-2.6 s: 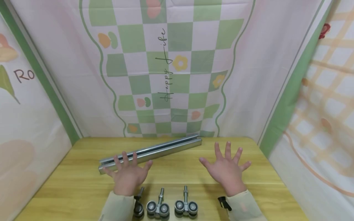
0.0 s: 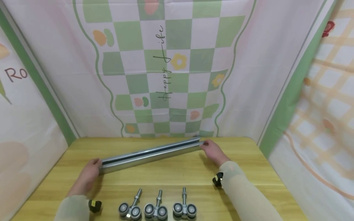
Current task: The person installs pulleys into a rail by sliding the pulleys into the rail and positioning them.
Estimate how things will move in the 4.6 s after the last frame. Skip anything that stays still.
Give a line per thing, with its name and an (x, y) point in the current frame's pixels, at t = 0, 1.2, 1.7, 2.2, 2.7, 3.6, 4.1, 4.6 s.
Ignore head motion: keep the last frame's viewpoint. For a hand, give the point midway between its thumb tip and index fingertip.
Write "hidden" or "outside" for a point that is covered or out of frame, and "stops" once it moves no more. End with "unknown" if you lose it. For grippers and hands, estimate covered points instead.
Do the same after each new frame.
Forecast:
silver metal channel rail: (150, 155) (153, 158) (156, 159) (157, 161) (158, 163) (158, 167) stops
left hand: (106, 158) (113, 161) (115, 160) (115, 161) (116, 163) (115, 167) stops
right hand: (209, 142) (209, 146) (212, 152) (213, 157) (214, 160) (214, 165) stops

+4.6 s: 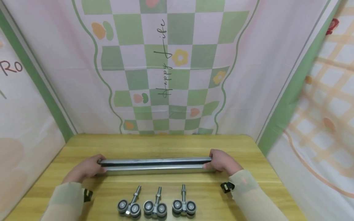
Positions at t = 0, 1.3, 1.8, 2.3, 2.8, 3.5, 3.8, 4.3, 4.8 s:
right hand: (214, 164) (199, 185) (195, 188) (191, 188) (191, 189) (190, 188) (189, 187) (189, 187) (192, 183)

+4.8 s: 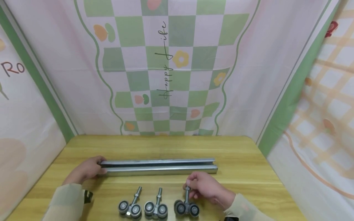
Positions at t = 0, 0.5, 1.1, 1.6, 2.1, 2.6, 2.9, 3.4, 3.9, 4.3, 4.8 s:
four-wheel metal pulley with bolt: (186, 206) (189, 200) (189, 201) (190, 200) (195, 200) (201, 196) (207, 193) (217, 188) (228, 182) (232, 178) (234, 176)
right hand: (193, 184) (196, 182) (196, 193) (197, 195) (203, 195) (211, 190) (216, 186) (226, 181) (237, 176) (242, 172) (244, 167)

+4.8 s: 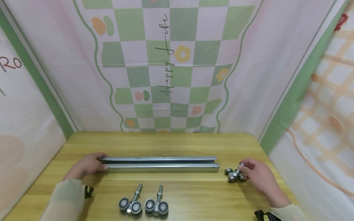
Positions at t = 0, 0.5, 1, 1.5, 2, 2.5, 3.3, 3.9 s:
four-wheel metal pulley with bolt: (236, 174) (238, 170) (237, 166) (231, 164) (226, 164) (221, 163) (214, 162) (207, 161)
right hand: (246, 165) (249, 158) (247, 156) (241, 154) (235, 154) (230, 155) (225, 154) (217, 154)

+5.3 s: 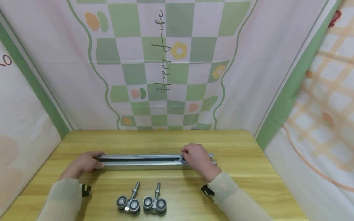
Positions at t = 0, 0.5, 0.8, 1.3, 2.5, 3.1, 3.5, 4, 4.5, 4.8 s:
four-wheel metal pulley with bolt: (182, 158) (174, 158) (167, 158) (158, 158) hidden hidden hidden hidden hidden hidden
right hand: (188, 152) (179, 153) (174, 154) (164, 155) (143, 156) (132, 157) (124, 157) (118, 158) (114, 159) (112, 159)

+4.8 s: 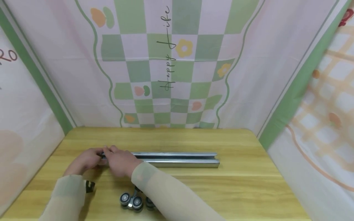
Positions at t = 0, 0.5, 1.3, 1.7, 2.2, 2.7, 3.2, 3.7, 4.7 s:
right hand: (116, 156) (114, 157) (138, 155) (167, 156) (183, 168) (188, 178) (185, 182) (182, 181) (174, 184)

